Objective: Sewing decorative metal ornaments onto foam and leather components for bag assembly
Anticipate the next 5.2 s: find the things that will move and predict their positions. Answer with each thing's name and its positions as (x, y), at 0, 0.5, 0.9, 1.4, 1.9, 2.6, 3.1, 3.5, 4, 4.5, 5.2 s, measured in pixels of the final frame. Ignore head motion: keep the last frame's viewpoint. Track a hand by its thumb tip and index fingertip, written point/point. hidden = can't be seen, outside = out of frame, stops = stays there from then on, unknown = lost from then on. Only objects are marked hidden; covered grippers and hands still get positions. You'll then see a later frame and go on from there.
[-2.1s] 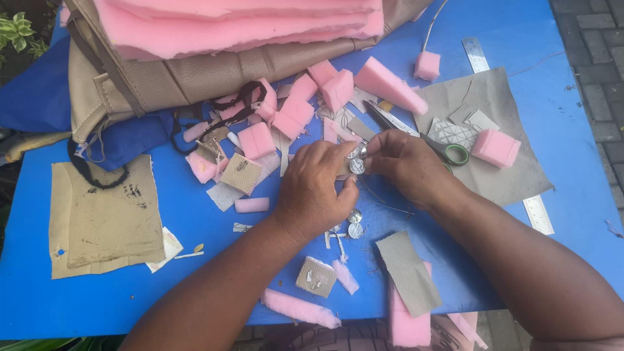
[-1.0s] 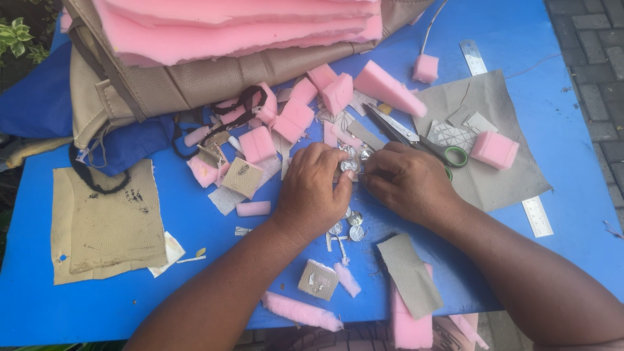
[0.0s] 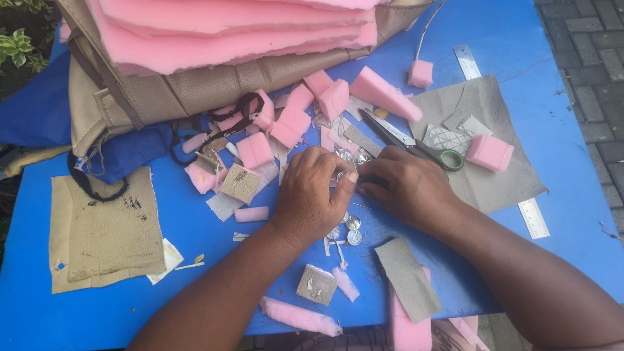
small leather-topped foam square: hidden hidden (344, 201) hidden hidden (335, 174) (337, 166) stops
round silver ornament: hidden hidden hidden (341, 214) (341, 214) (341, 214) (349, 206) (342, 190) (347, 188) stops
pink foam block with pen line: (290, 126) (290, 126) (290, 126) (290, 126) (290, 125) (296, 114) stops
left hand: (349, 174)/(344, 170) (344, 169)/(346, 170) (345, 208)/(353, 189) (327, 169)/(333, 147) (342, 181)/(344, 179) (332, 184)/(353, 145) (342, 207)/(342, 201) (333, 191)/(342, 179) (332, 186)/(351, 174) (334, 190)/(353, 176) (337, 191)/(355, 176)
right hand: (367, 184)/(363, 173) (373, 179)/(370, 176) (385, 170)/(380, 168) (383, 179)/(375, 174) (370, 175)/(355, 168) (370, 205)/(363, 205) (356, 193)/(351, 188) (365, 184)/(360, 172) (367, 185)/(364, 174) (369, 185)/(366, 176) (366, 188)/(366, 178)

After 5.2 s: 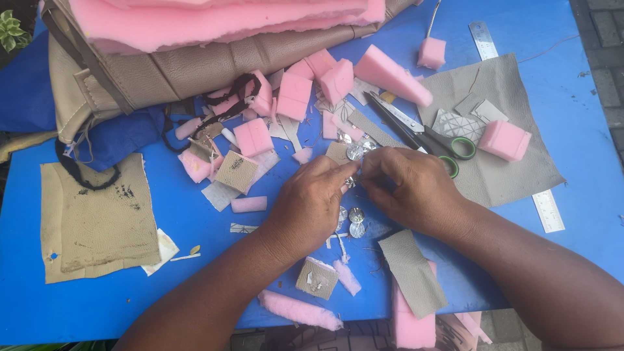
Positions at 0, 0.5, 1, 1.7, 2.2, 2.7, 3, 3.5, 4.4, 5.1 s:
left hand: (337, 182)/(356, 166) (336, 181)/(356, 166) (334, 179)/(351, 161) (337, 183)/(352, 158) (340, 182)/(350, 168) (339, 180)/(350, 168) (339, 180)/(350, 168) (337, 180)/(349, 168) (346, 177)/(350, 181) (346, 168)/(349, 139)
right hand: (367, 179)/(368, 168) (368, 175)/(361, 168) (371, 166)/(364, 166) (364, 169)/(359, 171) (363, 167)/(363, 166) (364, 168)/(363, 169) (362, 169)/(361, 172) (364, 172)/(358, 172) (352, 186)/(353, 174) (372, 155)/(373, 153)

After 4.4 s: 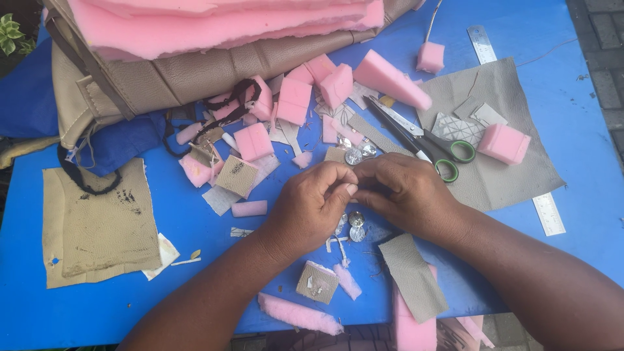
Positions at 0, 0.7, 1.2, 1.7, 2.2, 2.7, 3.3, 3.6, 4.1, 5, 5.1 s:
small leather-topped foam square: (336, 156) (344, 162) (342, 176) (344, 177) (345, 179) (343, 180) (342, 181) hidden hidden hidden hidden
left hand: (346, 179)/(350, 183) (346, 170)/(349, 141) (349, 181)/(352, 160) (346, 177)/(348, 173) (346, 185)/(348, 170) (344, 175)/(348, 173) (348, 182)/(352, 173) (343, 172)/(342, 179) (349, 176)/(351, 170) stops
right hand: (352, 188)/(353, 176) (372, 157)/(373, 155) (372, 165)/(367, 162) (361, 166)/(358, 169) (367, 169)/(363, 166) (366, 171)/(365, 167) (365, 171)/(364, 166) (363, 168)/(362, 164) (366, 163)/(364, 160) (364, 170)/(363, 166) (358, 168)/(356, 166)

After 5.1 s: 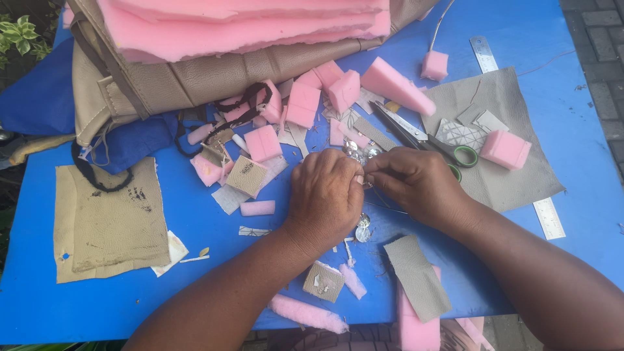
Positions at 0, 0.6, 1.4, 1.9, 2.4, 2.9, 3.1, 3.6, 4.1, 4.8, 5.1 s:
round silver ornament: hidden hidden (360, 159) (360, 159) (367, 171) hidden hidden hidden hidden hidden hidden
round silver ornament: (367, 181) (369, 180) (369, 175) (371, 176) (375, 187) (374, 193) (369, 193) (373, 194) (368, 180) (364, 168) (360, 168)
long pink foam wedge: (396, 86) (396, 78) (403, 73) stops
left hand: (355, 178)/(357, 177) (359, 177)/(357, 179) (353, 179)/(353, 187) (351, 185)/(350, 189) (353, 200)/(355, 208) (356, 207)/(357, 215) (356, 205)/(359, 210) (362, 203)/(362, 209) (363, 199)/(358, 206) (353, 188)/(351, 135) (369, 201)/(360, 132)
right hand: (366, 171)/(364, 169) (374, 177)/(367, 175) (376, 172)/(372, 169) (391, 150)/(386, 146) (393, 160)/(385, 155) (383, 160)/(380, 163) (381, 159)/(381, 165) (384, 169)/(378, 175) (386, 155)/(376, 160) (401, 148)/(394, 144) (364, 190)/(361, 174)

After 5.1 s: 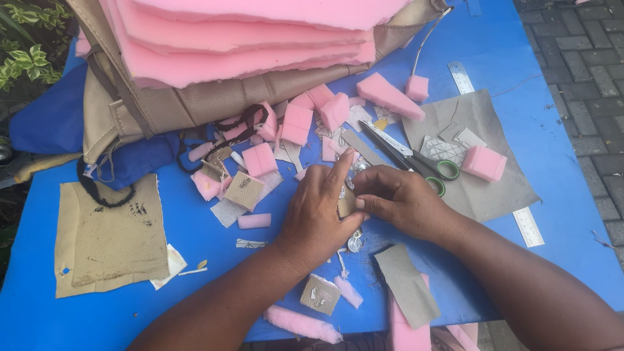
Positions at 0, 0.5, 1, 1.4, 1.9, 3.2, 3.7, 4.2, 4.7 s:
small leather-topped foam square: (346, 202) (358, 210) (353, 206) (352, 207) (349, 204) (353, 204) (356, 206) (360, 222) (361, 219)
round silver ornament: hidden (353, 209) (347, 209) (343, 211) (341, 208) hidden (357, 205) hidden hidden
round silver ornament: (350, 182) (356, 187) (356, 187) (351, 187) (352, 185) hidden (355, 185) (355, 220) (358, 215)
short pink foam strip: (254, 221) (254, 221) (254, 221) (254, 221) (254, 221) (252, 228) (220, 268) stops
left hand: (359, 214)/(348, 150) (344, 189)/(344, 180) (340, 180)/(345, 180) (336, 180)/(342, 174) (332, 177)/(337, 170) (343, 186)/(353, 164) (341, 187)/(348, 184) (352, 197)/(362, 188) (335, 194)/(339, 175)
right hand: (354, 203)/(351, 188) (361, 195)/(360, 183) (356, 191)/(352, 185) (360, 190)/(355, 193) (360, 184)/(357, 185) (354, 185)/(357, 186) (365, 177)/(366, 177) (361, 192)/(366, 193) (360, 197)/(363, 197)

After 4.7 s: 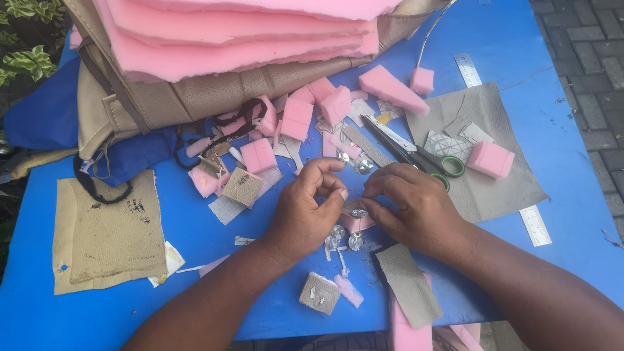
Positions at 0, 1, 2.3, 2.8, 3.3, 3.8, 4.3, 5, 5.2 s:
left hand: (336, 190)/(340, 171) (355, 200)/(359, 200) (351, 196)/(355, 200) (346, 194)/(348, 198) (346, 191)/(349, 195) (342, 201)/(348, 206) (345, 200)/(347, 204) (348, 192)/(350, 193) (352, 199)/(351, 198)
right hand: (361, 194)/(365, 193) (366, 193)/(377, 194) (369, 180)/(367, 183) (362, 217)/(365, 213) (361, 190)/(364, 190) (357, 194)/(362, 196) (358, 201)/(360, 199) stops

